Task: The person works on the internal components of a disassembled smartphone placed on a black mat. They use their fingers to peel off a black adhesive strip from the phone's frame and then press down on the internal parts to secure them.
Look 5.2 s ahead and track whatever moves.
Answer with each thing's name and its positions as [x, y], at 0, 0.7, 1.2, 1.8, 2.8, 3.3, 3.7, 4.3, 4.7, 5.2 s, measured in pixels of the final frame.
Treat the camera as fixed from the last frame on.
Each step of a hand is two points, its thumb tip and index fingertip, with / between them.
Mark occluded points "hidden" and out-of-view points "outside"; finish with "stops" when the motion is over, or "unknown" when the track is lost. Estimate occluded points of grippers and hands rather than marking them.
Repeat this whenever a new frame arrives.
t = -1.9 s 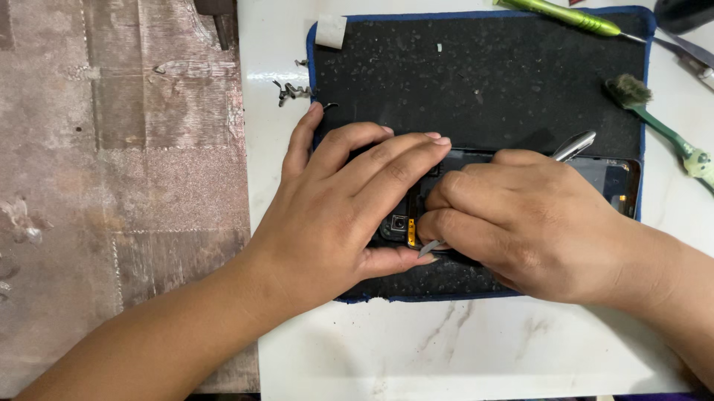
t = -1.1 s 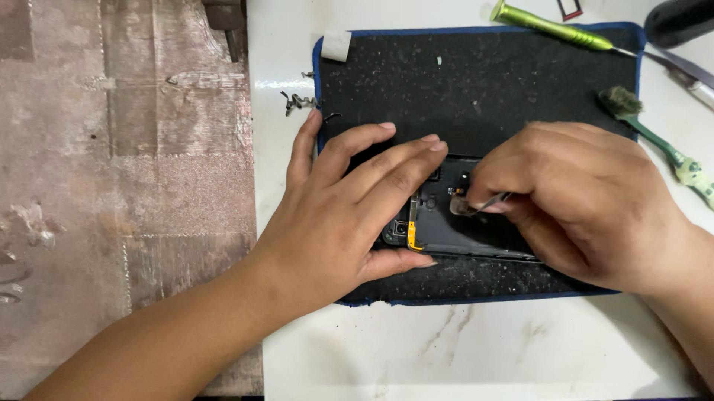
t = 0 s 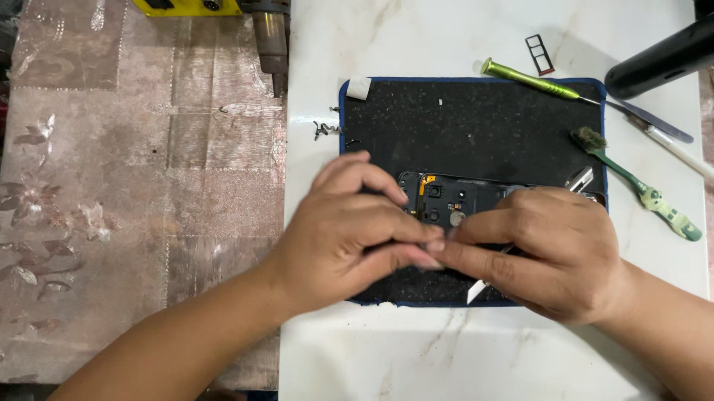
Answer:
black phone back cover: [482, 207] [482, 207] [482, 207] [510, 222] [467, 229] [468, 224] [468, 221] [470, 219] [472, 229] [473, 229]
silver utility knife: [522, 239] [516, 184] [519, 179] [509, 178] [507, 192] [503, 192] [502, 170] [559, 161] [602, 155] [600, 162]
black adhesive strip: [440, 244] [326, 112] [331, 113] [334, 104] [330, 97] [342, 119] stops
left hand: [426, 271]/[432, 245] [315, 112]/[313, 115] [321, 117]/[317, 118] [318, 105]/[308, 109] [314, 106]/[324, 96] [421, 265]/[409, 145] [414, 296]/[411, 139] [417, 350]/[417, 180] [422, 354]/[424, 191] [431, 361]/[423, 189]
right hand: [449, 265]/[439, 242] [495, 172]/[484, 150] [500, 171]/[490, 155] [501, 177]/[492, 160] [502, 202]/[484, 157] [497, 203]/[481, 157] [483, 184]/[485, 136] [497, 160]/[492, 130] [481, 173]/[455, 147] [448, 167]/[442, 149]

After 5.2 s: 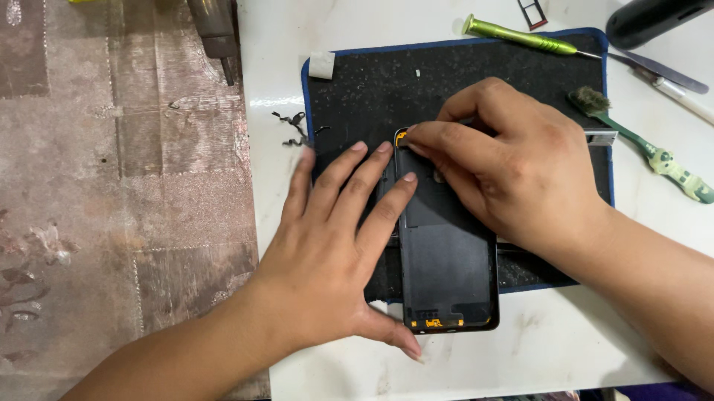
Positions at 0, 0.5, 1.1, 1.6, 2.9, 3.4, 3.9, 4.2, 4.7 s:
left hand: [420, 359]/[402, 178] [301, 144]/[327, 96] [401, 246]/[400, 193] [425, 368]/[407, 198] [429, 363]/[413, 196] [427, 367]/[410, 204] stops
right hand: [425, 153]/[417, 134] [423, 154]/[417, 135] [429, 160]/[418, 140] [429, 154]/[421, 135] [439, 162]/[413, 144] [442, 158]/[422, 142] [439, 162]/[415, 143] [440, 167]/[415, 149] [436, 165]/[415, 150]

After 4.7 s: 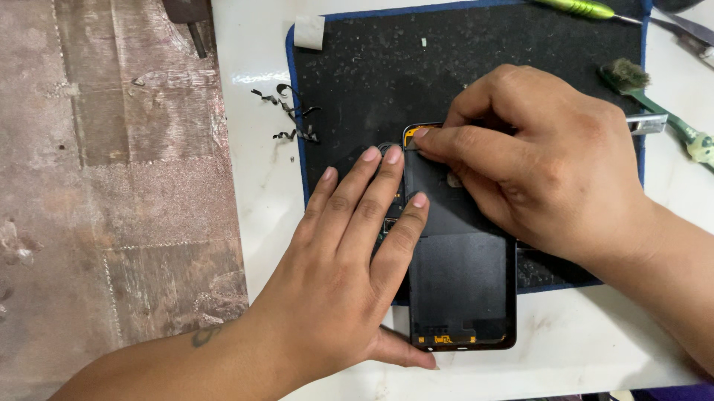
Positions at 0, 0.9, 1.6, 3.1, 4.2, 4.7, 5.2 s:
silver utility knife: [634, 125] [640, 127] [637, 119] [628, 112] [622, 88] [622, 84] [611, 79]
black adhesive strip: hidden hidden [413, 156] [409, 153] [415, 183] [421, 193] [425, 202]
right hand: [447, 156]/[424, 140] [445, 152]/[430, 139] [439, 159]/[438, 152] [427, 157]/[431, 144] [441, 192]/[453, 181] [457, 210]/[452, 190] [465, 219]/[460, 200]

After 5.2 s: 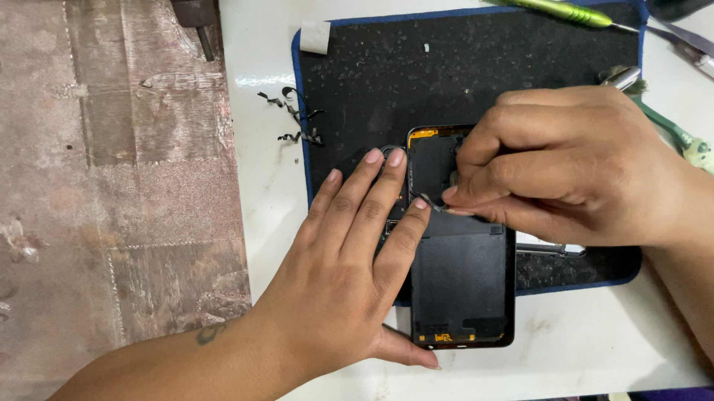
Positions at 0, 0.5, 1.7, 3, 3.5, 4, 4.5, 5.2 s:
silver utility knife: [616, 81] [617, 83] [641, 151] [642, 149] [642, 146] [639, 137] [638, 140] [637, 131]
left hand: [442, 379]/[419, 206] [440, 379]/[427, 206] [440, 372]/[425, 196] [442, 371]/[428, 193] [443, 371]/[431, 195] [440, 371]/[423, 196] stops
right hand: [469, 219]/[465, 199] [467, 225]/[474, 206] [451, 164]/[435, 146] [460, 159]/[438, 143] [457, 163]/[432, 148] [457, 169]/[431, 151] [458, 167]/[433, 146] [459, 171]/[432, 154]

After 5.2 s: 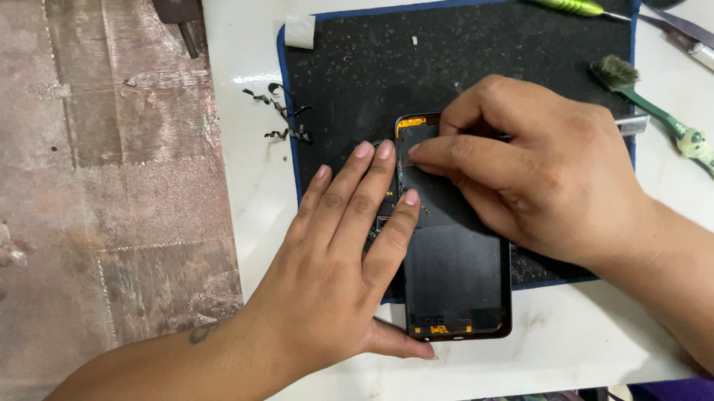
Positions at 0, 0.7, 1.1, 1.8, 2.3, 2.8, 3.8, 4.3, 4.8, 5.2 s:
silver utility knife: [624, 127] [625, 132] [626, 142] [625, 135] [622, 136] [618, 140] [618, 132] [617, 126] stops

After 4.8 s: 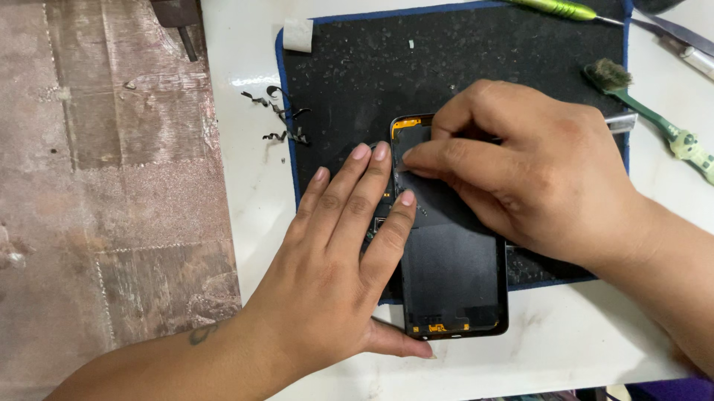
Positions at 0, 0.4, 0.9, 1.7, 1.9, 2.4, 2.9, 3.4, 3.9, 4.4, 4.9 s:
silver utility knife: [614, 125] [616, 125] [620, 129] [619, 142] [613, 138] [616, 139] [616, 142] [616, 138] [615, 131] [615, 138] [619, 151]

